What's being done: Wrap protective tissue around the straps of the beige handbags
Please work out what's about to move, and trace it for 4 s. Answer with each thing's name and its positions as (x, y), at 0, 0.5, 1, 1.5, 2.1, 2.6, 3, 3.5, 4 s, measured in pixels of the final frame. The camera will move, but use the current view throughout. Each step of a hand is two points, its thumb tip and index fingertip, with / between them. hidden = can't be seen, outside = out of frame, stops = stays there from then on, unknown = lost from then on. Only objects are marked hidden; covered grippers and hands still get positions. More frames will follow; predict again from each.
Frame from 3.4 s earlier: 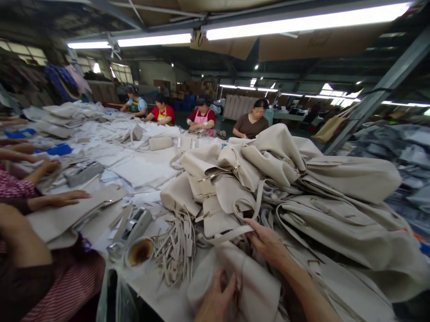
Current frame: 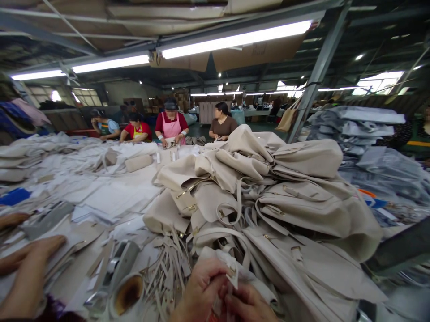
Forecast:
beige handbag: (232, 279) (222, 287) (224, 290) (225, 290) (224, 286) (228, 283) (232, 280) (238, 284) (235, 281)
short beige strap with metal buckle: (232, 279) (224, 277) (229, 285) (230, 287) (230, 281) (233, 288) (233, 292) (234, 300) (234, 292)
left hand: (227, 277)/(234, 286) (222, 287)/(217, 282) (229, 303)/(221, 294) (230, 292)/(223, 300) (230, 295)/(227, 292) (237, 307)/(235, 304) (238, 301)/(232, 301) (239, 299)/(232, 300) (240, 296)/(235, 299)
right hand: (225, 300)/(216, 302) (224, 288)/(220, 278) (225, 292)/(222, 276) (229, 303)/(225, 288) (225, 295)/(225, 280) (226, 303)/(226, 287) (225, 301)/(226, 284) (224, 318)/(219, 308) (225, 299)/(224, 315)

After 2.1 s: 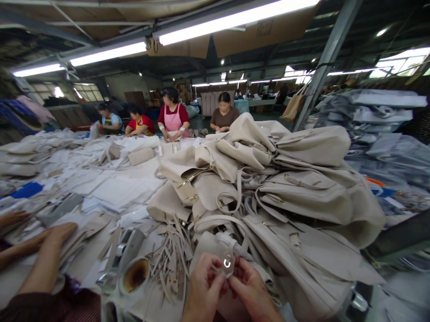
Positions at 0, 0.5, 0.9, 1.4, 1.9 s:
beige handbag: (222, 267) (226, 264) (229, 262) (235, 265) (232, 262)
short beige strap with metal buckle: (227, 263) (229, 269) (230, 272) (231, 279) (230, 272)
left hand: (227, 275)/(224, 272) (232, 284)/(231, 282) (234, 280)/(229, 279) (233, 277)/(228, 279) (235, 275)/(231, 278)
right hand: (222, 274)/(223, 262) (224, 282)/(224, 268) (223, 280)/(224, 265) (221, 294)/(216, 286) (222, 278)/(221, 292)

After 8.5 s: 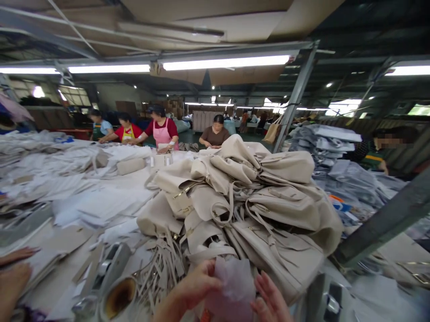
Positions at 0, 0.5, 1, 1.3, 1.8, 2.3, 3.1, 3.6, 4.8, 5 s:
short beige strap with metal buckle: hidden hidden hidden hidden (203, 308) (207, 303) (198, 297) (204, 307) hidden hidden
white tissue sheet: (233, 288) (224, 293) (210, 310) (212, 314) (212, 313) (209, 304) (207, 304) (207, 299) (221, 302) (218, 305)
left hand: (222, 293)/(234, 273) (216, 297)/(227, 279) (207, 294)/(210, 281) (206, 295)/(207, 282) (200, 300)/(200, 284) (192, 303)/(204, 296) (190, 305)/(189, 302) (187, 317)/(201, 300) (215, 282)/(209, 301) (217, 316)/(212, 301)

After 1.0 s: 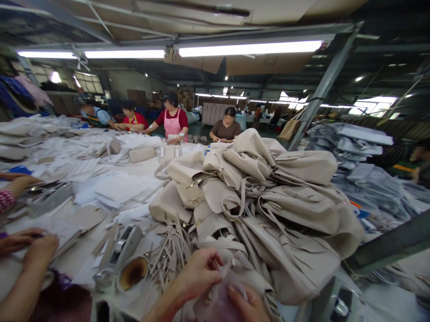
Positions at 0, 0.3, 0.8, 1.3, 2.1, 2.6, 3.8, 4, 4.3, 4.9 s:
short beige strap with metal buckle: hidden hidden (214, 292) (219, 289) (210, 282) (216, 292) hidden hidden hidden hidden
white tissue sheet: (222, 295) (224, 299) (223, 298) (221, 290) (218, 290) (219, 285) (232, 289) (230, 292) (225, 293) (227, 294)
left hand: (220, 281)/(223, 269) (218, 281)/(219, 269) (212, 285)/(212, 271) (206, 287)/(215, 282) (202, 288)/(201, 285) (200, 299)/(212, 285) (227, 271)/(221, 287) (229, 302)/(223, 287) (214, 297)/(207, 295) (208, 278)/(213, 275)
right hand: (229, 287)/(223, 292) (227, 279)/(218, 285) (221, 275)/(216, 273) (226, 270)/(222, 271) (224, 262)/(223, 262) (227, 263)/(224, 263) (228, 269)/(228, 267) (230, 265)/(229, 273) (231, 262)/(230, 270) (232, 260)/(228, 263)

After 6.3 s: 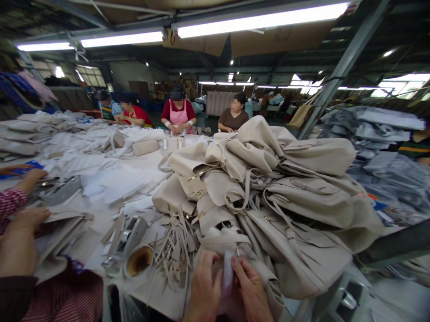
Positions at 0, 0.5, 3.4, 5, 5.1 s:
white tissue sheet: (228, 277) (231, 264) (234, 260) (225, 271) (224, 274)
left hand: (220, 267)/(221, 267) (233, 265)/(230, 266) (237, 252)/(237, 258) (229, 256)/(224, 262) (229, 259)/(222, 263)
right hand: (231, 258)/(230, 269) (231, 259)/(230, 271) (236, 272)/(241, 283) (227, 255)/(228, 250) unknown

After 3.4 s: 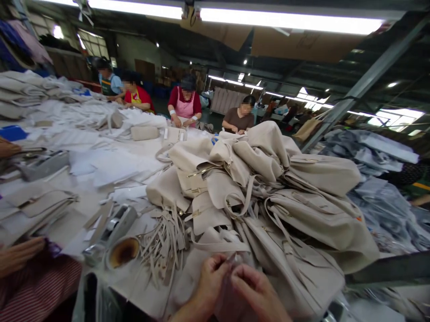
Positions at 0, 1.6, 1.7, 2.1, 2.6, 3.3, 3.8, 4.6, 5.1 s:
beige handbag: (215, 264) (215, 264) (215, 264) (215, 264) (215, 264) (215, 264) (215, 264) (215, 264) (224, 237)
white tissue sheet: (230, 270) (219, 280) (218, 284) (218, 291) (217, 294) (227, 271) (218, 296) (224, 279) (218, 270)
left hand: (234, 262)/(233, 268) (226, 266)/(218, 271) (226, 269)/(217, 272) (226, 276)/(221, 270) (227, 276)/(224, 276) (223, 281)/(232, 286) (226, 279)/(219, 273) (218, 283)/(215, 278) (215, 241)/(218, 236)
right hand: (232, 285)/(235, 296) (223, 264)/(223, 257) unknown

